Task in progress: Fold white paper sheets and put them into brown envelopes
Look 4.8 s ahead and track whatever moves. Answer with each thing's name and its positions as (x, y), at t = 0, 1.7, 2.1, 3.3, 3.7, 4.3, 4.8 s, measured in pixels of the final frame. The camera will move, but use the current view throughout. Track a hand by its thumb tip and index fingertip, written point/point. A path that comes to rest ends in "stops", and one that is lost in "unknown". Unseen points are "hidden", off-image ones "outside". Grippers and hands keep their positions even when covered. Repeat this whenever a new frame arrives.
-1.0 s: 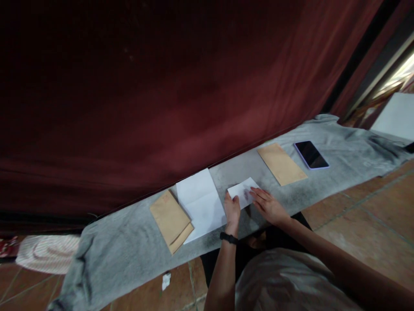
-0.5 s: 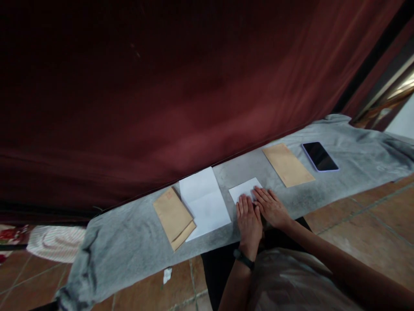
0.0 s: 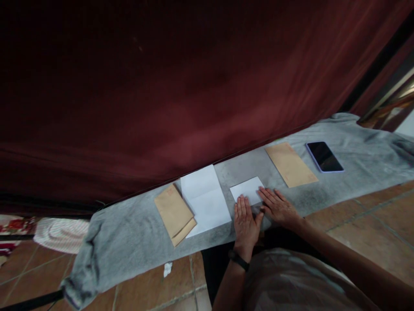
left hand: (259, 214)/(246, 199) (243, 204)/(234, 192) unknown
right hand: (263, 208)/(257, 194) (256, 192)/(254, 178) (256, 192)/(254, 178) (270, 191)/(267, 187) (262, 204)/(256, 191) (262, 204)/(256, 193) (257, 197)/(252, 186)

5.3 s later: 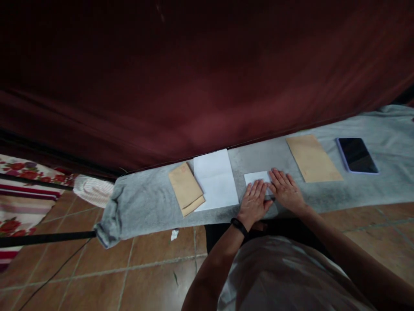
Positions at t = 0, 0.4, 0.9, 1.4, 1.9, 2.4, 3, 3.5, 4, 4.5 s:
right hand: (271, 187)/(268, 174) (277, 186)/(276, 172) (272, 197)/(268, 184) (272, 198)/(270, 184) (277, 195)/(278, 180) (266, 192)/(261, 180) (269, 188)/(266, 175) (277, 206)/(276, 190) (278, 206)/(274, 193) (278, 205)/(275, 190)

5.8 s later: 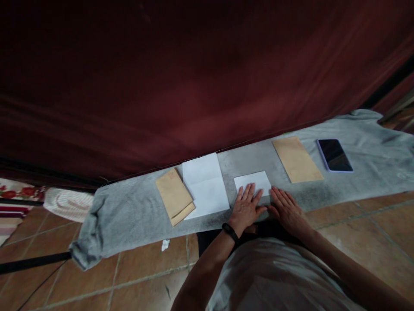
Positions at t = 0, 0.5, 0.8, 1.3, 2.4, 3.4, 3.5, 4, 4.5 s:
left hand: (266, 209)/(263, 191) (261, 205)/(255, 188) (254, 201)/(248, 187) (239, 185)/(236, 178) (250, 184)/(248, 186) (245, 193)/(237, 177) (243, 192)/(238, 177) (265, 196)/(255, 181) (254, 195)/(244, 181)
right hand: (270, 208)/(270, 191) (265, 204)/(265, 189) (265, 205)/(264, 189) (266, 204)/(264, 188) (265, 200)/(263, 184) (273, 190)/(274, 193) (273, 191)/(273, 194) (271, 191)/(272, 193) (269, 191)/(269, 184)

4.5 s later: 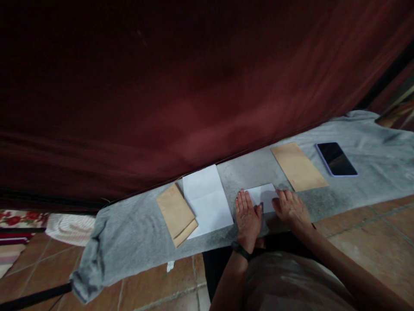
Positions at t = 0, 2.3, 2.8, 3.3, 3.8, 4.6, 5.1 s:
brown envelope: (175, 211) (175, 209) (167, 215) (187, 210) (209, 204) (210, 199) (211, 199)
left hand: (258, 207)/(247, 192) (177, 226)/(169, 227) (171, 225)/(167, 234) unknown

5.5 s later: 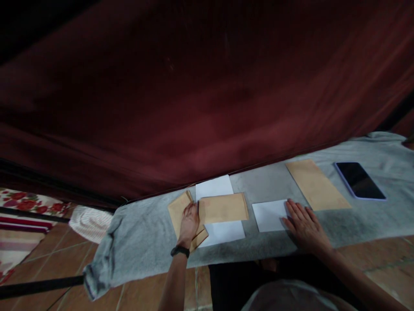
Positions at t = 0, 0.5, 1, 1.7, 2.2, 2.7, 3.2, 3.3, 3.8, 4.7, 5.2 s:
left hand: (195, 214)/(199, 205) (197, 217)/(200, 206) (276, 239)/(272, 219) (268, 229)/(262, 210) (279, 227)/(273, 208) (278, 225)/(275, 207) (279, 236)/(266, 215) (275, 236)/(266, 217) (263, 231)/(266, 220) (259, 220)/(258, 208) (282, 229)/(270, 211)
right hand: (289, 221)/(286, 205) (288, 220)/(288, 204) (286, 218)/(288, 202) (278, 224)/(272, 209) (289, 224)/(288, 208) (276, 223)/(268, 208) (284, 214)/(278, 200) (286, 213)/(281, 198) (284, 232)/(274, 221) (282, 217)/(276, 203) (280, 224)/(273, 208)

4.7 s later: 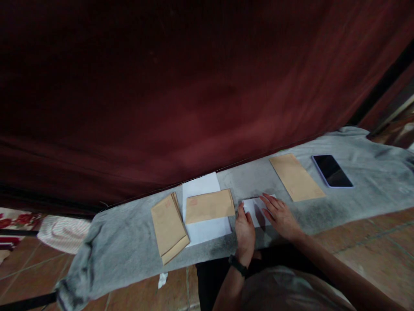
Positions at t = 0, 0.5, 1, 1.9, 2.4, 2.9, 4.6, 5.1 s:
folded white paper: (257, 212) (258, 206) (266, 209) stops
brown envelope: (210, 206) (210, 206) (211, 205) (218, 206) (223, 210) (229, 214) (243, 228) (245, 229)
left hand: (246, 215)/(244, 203) (266, 222)/(255, 205) (229, 217)/(218, 192) (233, 228)/(225, 191) (235, 225)/(235, 198) (237, 230)/(234, 201) (243, 242)/(256, 223) (240, 243)/(251, 223)
right hand: (266, 211)/(261, 197) (265, 217)/(258, 203) (246, 205)/(242, 200) (237, 203)/(238, 202) (238, 213)/(239, 213) (248, 208)/(245, 208) (233, 241)/(222, 223) unknown

